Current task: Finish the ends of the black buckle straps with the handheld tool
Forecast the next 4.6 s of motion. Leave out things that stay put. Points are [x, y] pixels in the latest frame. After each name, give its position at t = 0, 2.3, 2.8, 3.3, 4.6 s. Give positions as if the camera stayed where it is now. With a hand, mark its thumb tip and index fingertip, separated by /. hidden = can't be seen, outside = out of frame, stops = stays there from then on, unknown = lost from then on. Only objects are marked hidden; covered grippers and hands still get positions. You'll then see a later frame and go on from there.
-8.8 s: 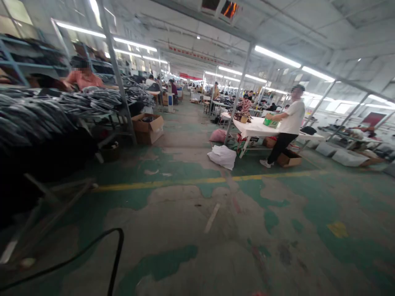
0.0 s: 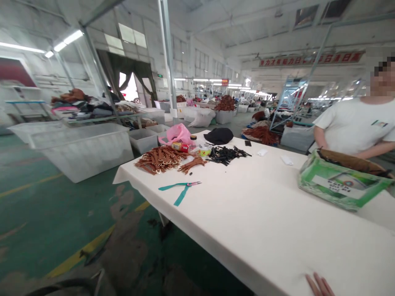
pile of black buckle straps: [226, 155] [226, 146] [229, 159] [228, 154] [236, 159]

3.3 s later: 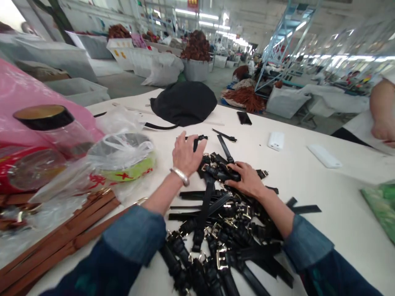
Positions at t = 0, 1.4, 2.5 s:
pile of black buckle straps: [225, 222] outside hidden
left hand: [205, 145]/[199, 140] [280, 219]/[272, 215] outside
right hand: [226, 180]/[231, 166] [260, 260]/[254, 231] outside

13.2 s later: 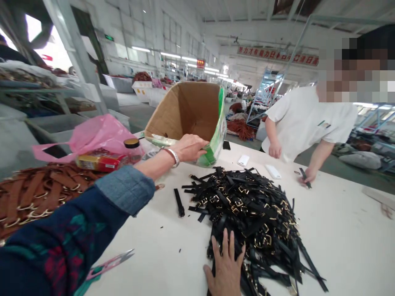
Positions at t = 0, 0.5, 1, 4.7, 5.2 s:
green cardboard box: [188, 123] [189, 142] [188, 132] outside outside
left hand: [205, 152]/[203, 152] [185, 151]/[187, 149] [186, 155]/[189, 162] unknown
right hand: [210, 264]/[213, 238] [220, 249]/[216, 229] [215, 256]/[215, 229] outside [373, 242]/[385, 250]

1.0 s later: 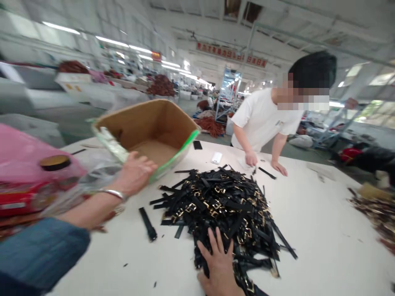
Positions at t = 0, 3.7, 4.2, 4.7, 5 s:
pile of black buckle straps: [216, 215] [216, 215] [216, 215] [216, 215] [219, 208]
green cardboard box: [148, 138] [376, 177] [346, 174] stops
right hand: [200, 276]/[196, 244] [393, 188]/[394, 189] [320, 206]/[326, 209] [277, 217]/[279, 199] [255, 232]/[261, 206]

